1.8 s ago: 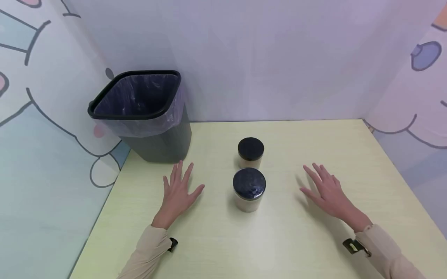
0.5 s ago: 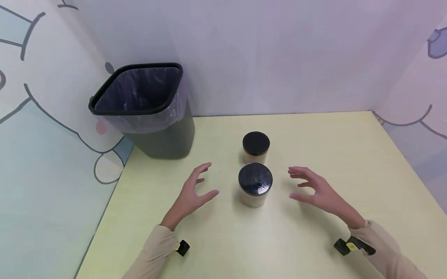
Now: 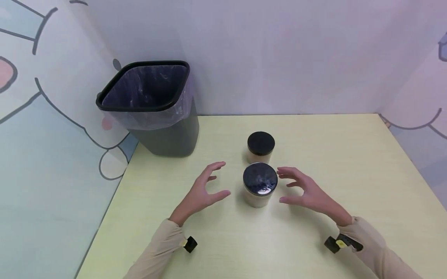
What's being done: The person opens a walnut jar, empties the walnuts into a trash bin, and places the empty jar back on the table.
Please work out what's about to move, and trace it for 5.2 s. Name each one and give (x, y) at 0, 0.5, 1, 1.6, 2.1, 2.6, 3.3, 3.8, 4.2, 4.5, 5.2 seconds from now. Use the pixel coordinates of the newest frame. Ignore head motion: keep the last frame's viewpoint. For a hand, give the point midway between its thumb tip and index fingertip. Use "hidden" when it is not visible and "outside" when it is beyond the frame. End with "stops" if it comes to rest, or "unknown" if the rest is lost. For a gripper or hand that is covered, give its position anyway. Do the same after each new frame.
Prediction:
clear jar of walnuts: (259, 191) (259, 191) (259, 191) (259, 191) (265, 190) (267, 193) (266, 190) (265, 187) (267, 187) (268, 189) (268, 191)
black round jar lid: (260, 178) (260, 178) (260, 178) (255, 180) (250, 185) (247, 189) (244, 184) (245, 181) (248, 182) (248, 184) (248, 187)
left hand: (227, 179) (237, 179) (244, 180) (250, 182) (256, 187) (258, 192) (256, 187) (254, 182) (246, 195) (249, 196) (255, 188)
right hand: (281, 186) (270, 188) (262, 191) (261, 192) (266, 193) (264, 198) (265, 195) (265, 189) (268, 190) (268, 192) (270, 195)

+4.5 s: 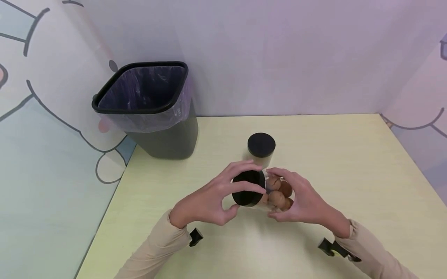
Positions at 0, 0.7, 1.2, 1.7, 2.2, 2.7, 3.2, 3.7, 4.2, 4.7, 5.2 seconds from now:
left hand: (250, 201) (257, 192) (250, 200) (251, 201) (256, 194) (253, 202) (249, 204) (253, 203) (255, 196) (251, 205) (253, 197)

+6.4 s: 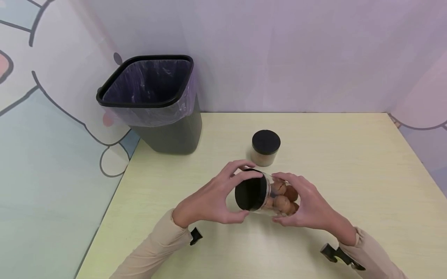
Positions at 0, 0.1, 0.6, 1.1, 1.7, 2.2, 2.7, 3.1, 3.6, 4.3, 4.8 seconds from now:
clear jar of walnuts: (273, 195) (273, 195) (274, 194) (276, 193) (277, 193) (277, 192) (277, 191) (277, 189) (278, 186) stops
black round jar lid: (251, 190) (250, 191) (248, 189) (241, 186) (235, 184) (231, 180) (227, 177) (224, 175) (225, 174) (224, 176) (224, 178)
left hand: (255, 197) (256, 195) (254, 191) (248, 188) (242, 186) (238, 182) (234, 178) (232, 176) (232, 174) (231, 177) (231, 179)
right hand: (275, 200) (276, 200) (276, 200) (280, 199) (283, 199) (284, 198) (284, 197) (285, 195) (286, 192) (286, 189) (285, 188)

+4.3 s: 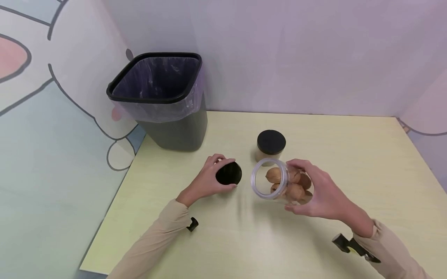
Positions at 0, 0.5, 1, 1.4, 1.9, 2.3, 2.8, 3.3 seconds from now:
clear jar of walnuts: (281, 182) (281, 181) (280, 178) (280, 175) (281, 168) (280, 160) (279, 145) (274, 134)
left hand: (235, 175) (235, 177) (234, 180) (234, 183) (227, 173) (212, 161) (192, 144) (172, 134)
right hand: (290, 188) (288, 187) (289, 184) (289, 181) (290, 176) (291, 168) (288, 153) (283, 139)

